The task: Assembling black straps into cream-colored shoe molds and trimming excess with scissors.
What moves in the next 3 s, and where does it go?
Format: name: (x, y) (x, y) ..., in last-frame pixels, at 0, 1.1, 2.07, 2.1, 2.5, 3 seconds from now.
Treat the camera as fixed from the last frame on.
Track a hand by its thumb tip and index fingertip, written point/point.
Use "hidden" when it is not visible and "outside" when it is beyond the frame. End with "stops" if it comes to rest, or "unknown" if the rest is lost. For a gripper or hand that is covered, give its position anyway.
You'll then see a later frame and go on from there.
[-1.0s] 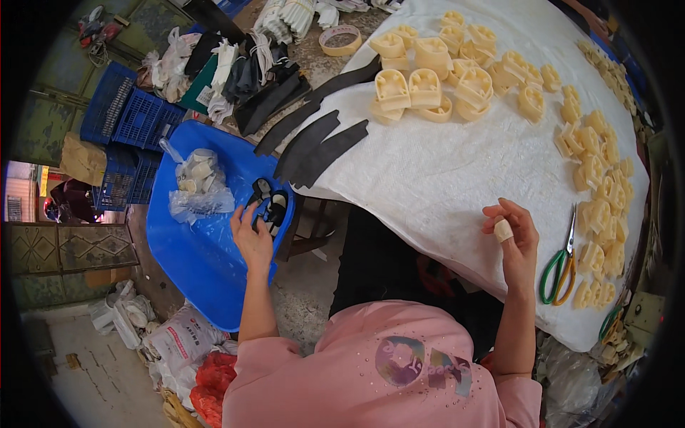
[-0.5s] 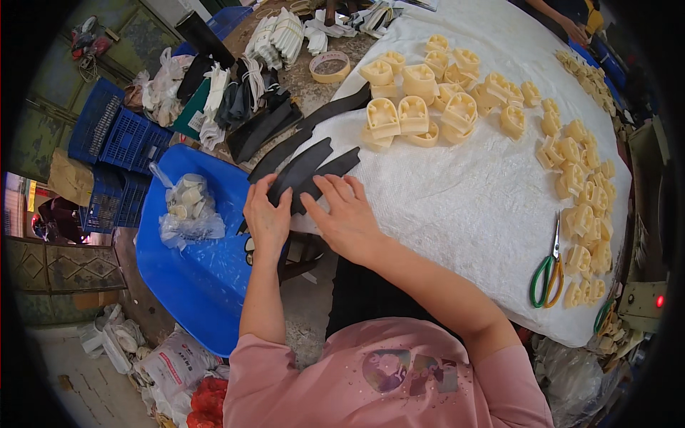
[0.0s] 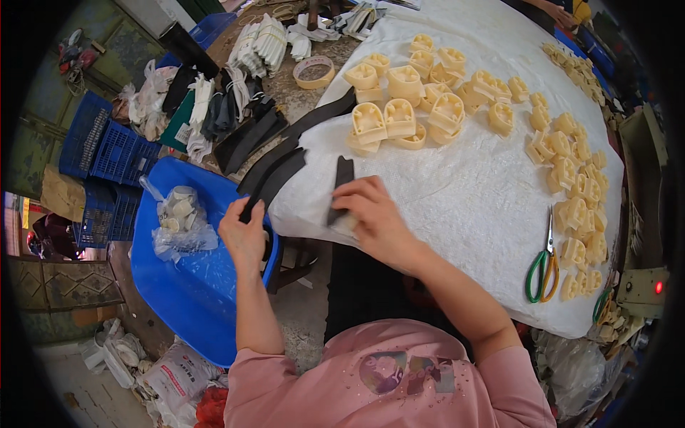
black curved strap: (341, 188) (502, 221) stops
black curved strap: (271, 180) (461, 247) (478, 240) (486, 237) (484, 254) (400, 207)
black curved strap: (274, 183) (473, 253) stops
left hand: (259, 202)/(254, 199) (447, 287)/(455, 280) (463, 274)/(478, 264) (463, 274)/(478, 263) (479, 265)/(485, 241) (388, 197)/(413, 184)
right hand: (359, 220)/(337, 207) (482, 264)/(489, 253) (493, 252)/(491, 241) (499, 251)/(497, 240) (525, 255)/(533, 243) (450, 142)/(449, 108)

